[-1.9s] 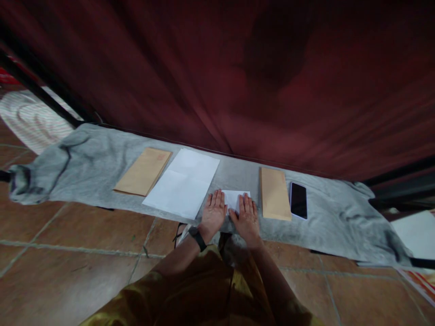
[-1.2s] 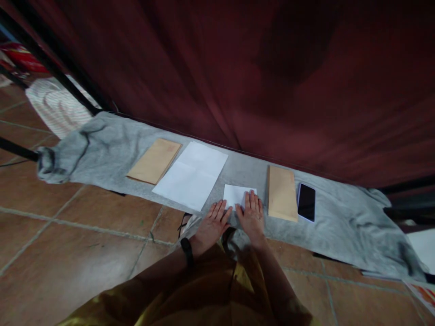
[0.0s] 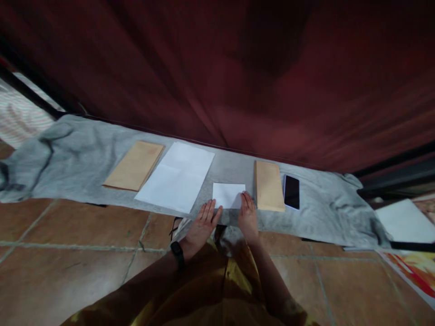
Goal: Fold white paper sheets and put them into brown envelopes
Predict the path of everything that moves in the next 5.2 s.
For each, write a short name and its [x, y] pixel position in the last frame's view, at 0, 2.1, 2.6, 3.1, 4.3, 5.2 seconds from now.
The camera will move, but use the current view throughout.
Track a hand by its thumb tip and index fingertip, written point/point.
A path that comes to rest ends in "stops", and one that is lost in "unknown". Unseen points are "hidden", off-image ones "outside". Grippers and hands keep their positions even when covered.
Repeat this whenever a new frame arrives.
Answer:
brown envelope: [135, 166] [107, 166] [166, 183] [199, 197] [208, 230] [210, 231]
left hand: [210, 221]/[223, 207] [97, 174]/[88, 178] [183, 197]/[178, 194] [209, 212]/[202, 207] [215, 245]/[215, 217] [217, 240]/[219, 216]
right hand: [244, 210]/[242, 193] [231, 211]/[231, 199] [232, 211]/[230, 200] [226, 210]/[222, 208] [234, 231]/[226, 229] [253, 233]/[243, 230]

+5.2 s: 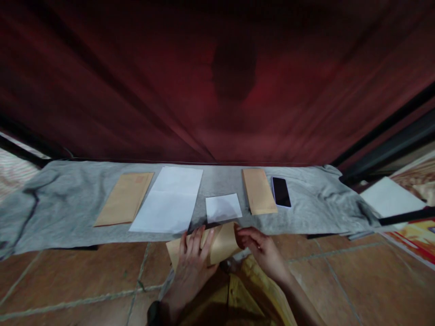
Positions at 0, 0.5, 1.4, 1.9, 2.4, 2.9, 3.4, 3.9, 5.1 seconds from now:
folded white paper: [224, 207] [223, 207] [227, 203] [230, 218] [229, 226] [231, 226] [234, 234] [232, 230] hidden
brown envelope: [205, 246] [194, 248] [187, 245] [184, 244] [183, 244] [183, 243] [186, 243] [191, 242] [203, 239]
left hand: [215, 256]/[213, 231] [204, 255]/[199, 230] [198, 251]/[186, 228] [198, 247]/[184, 227] [195, 248]/[187, 227] [195, 248]/[188, 227] [196, 249]/[190, 228] [201, 251]/[196, 228] [210, 250]/[210, 225]
right hand: [247, 239]/[238, 239] [239, 217]/[239, 211] [242, 211]/[241, 207] [252, 219]/[248, 220] [253, 225]/[244, 225] [250, 227]/[245, 225] [251, 228]/[240, 226] [246, 227]/[241, 223] [235, 229]/[230, 229]

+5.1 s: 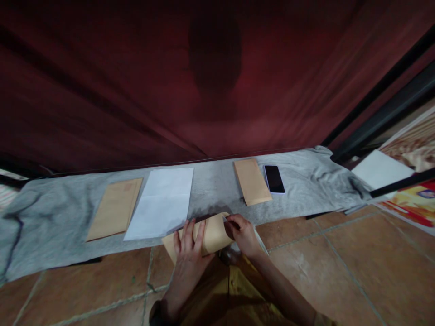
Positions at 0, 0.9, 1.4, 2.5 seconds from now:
brown envelope: [198, 238] [219, 192] stops
left hand: [208, 247]/[204, 224] [212, 222]/[206, 214] [214, 216]/[212, 214] [211, 226]/[215, 217]
right hand: [229, 224]/[225, 224] [228, 216]/[230, 215] [234, 216]/[234, 209] [226, 223]/[220, 217]

